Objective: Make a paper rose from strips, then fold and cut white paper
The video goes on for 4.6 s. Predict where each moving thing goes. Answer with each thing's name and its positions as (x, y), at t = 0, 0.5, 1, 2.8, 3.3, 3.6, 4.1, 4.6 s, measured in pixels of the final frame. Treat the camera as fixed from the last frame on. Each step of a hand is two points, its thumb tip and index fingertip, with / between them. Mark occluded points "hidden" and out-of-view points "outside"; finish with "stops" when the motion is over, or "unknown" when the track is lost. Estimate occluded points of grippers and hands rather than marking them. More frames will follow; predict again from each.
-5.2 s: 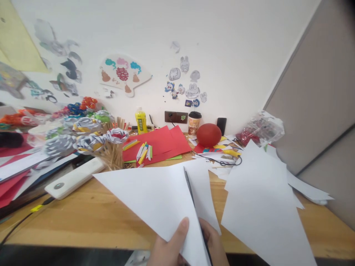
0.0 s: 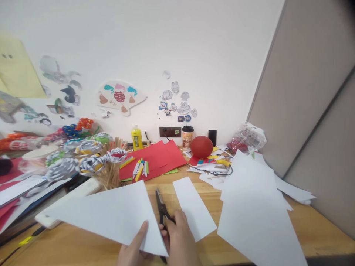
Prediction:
white square paper sheet: (116, 214) (115, 211) (136, 202) (160, 196) (172, 208) (182, 216) (176, 207) (196, 215)
black scissors: (163, 214) (175, 218) (175, 218) (175, 218) (179, 201) (202, 201) (233, 199) (241, 210)
white paper strip: (194, 207) (185, 223) (240, 206) (260, 175) stops
left hand: (155, 220)/(155, 224) (154, 219)/(152, 219) (169, 213)/(169, 216) (176, 218)/(174, 217) unknown
right hand: (170, 226)/(162, 218) (194, 259)/(190, 233) (277, 208)/(269, 203) unknown

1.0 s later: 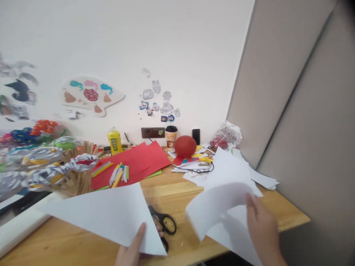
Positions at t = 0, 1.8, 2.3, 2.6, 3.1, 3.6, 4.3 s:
white square paper sheet: (111, 214) (139, 203) (152, 214) (162, 222) (156, 212) (178, 218) (168, 221)
black scissors: (159, 222) (159, 222) (159, 206) (183, 202) (213, 196) (219, 205) (219, 205)
white paper strip: (219, 202) (236, 170) stops
left hand: (149, 220)/(150, 223) (157, 225)/(155, 223) unknown

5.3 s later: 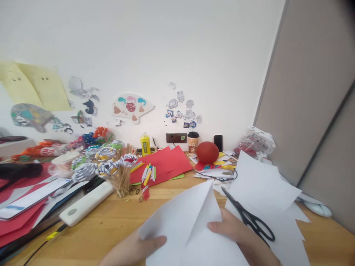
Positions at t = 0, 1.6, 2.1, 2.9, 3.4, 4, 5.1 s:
white square paper sheet: (190, 228) (183, 220) (188, 227) (190, 221) (185, 229) (180, 235) (180, 235)
left hand: (161, 242)/(166, 218) (151, 213)/(169, 217) (177, 223)/(172, 198) (189, 259)/(192, 224) (175, 241)/(173, 215) (170, 246)/(158, 219) (170, 247)/(159, 223)
right hand: (209, 226)/(200, 217) (200, 206)/(196, 199) (198, 207)/(197, 200) (211, 207)/(207, 202) (202, 235)/(189, 227) (206, 265)/(185, 252) outside/(183, 256)

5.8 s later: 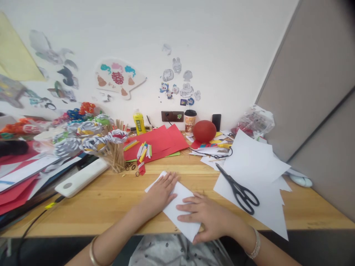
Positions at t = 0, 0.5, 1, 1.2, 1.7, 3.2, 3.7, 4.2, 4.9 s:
white square paper sheet: (175, 205) (176, 207) (175, 206) (175, 207) (175, 208) (174, 198) (174, 199) (178, 206) (176, 206)
right hand: (194, 246)/(177, 221) (194, 250)/(178, 219) (191, 245)/(178, 215) (191, 244)/(179, 214) (189, 239)/(178, 212) (193, 231)/(190, 208) (199, 216)/(193, 212) (204, 220)/(200, 219) (207, 225)/(203, 228)

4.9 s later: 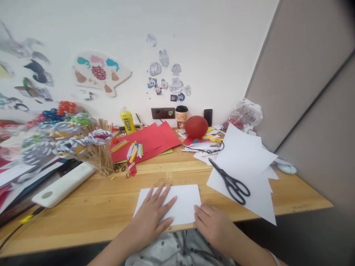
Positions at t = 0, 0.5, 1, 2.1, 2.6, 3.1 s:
white square paper sheet: (169, 205) (167, 206) (168, 206) (171, 200) (164, 169) (168, 160)
black scissors: (229, 181) (229, 181) (229, 181) (231, 179) (231, 196) (229, 194)
left hand: (170, 217)/(179, 198) (169, 219)/(174, 194) (147, 223)/(150, 193) (158, 191)/(165, 181) (148, 165)/(150, 168) (150, 168)/(150, 163)
right hand: (201, 220)/(197, 223) (179, 204)/(174, 188) (195, 204)/(188, 187) (235, 181)/(232, 173) (227, 215)/(221, 193) (206, 202)/(215, 187)

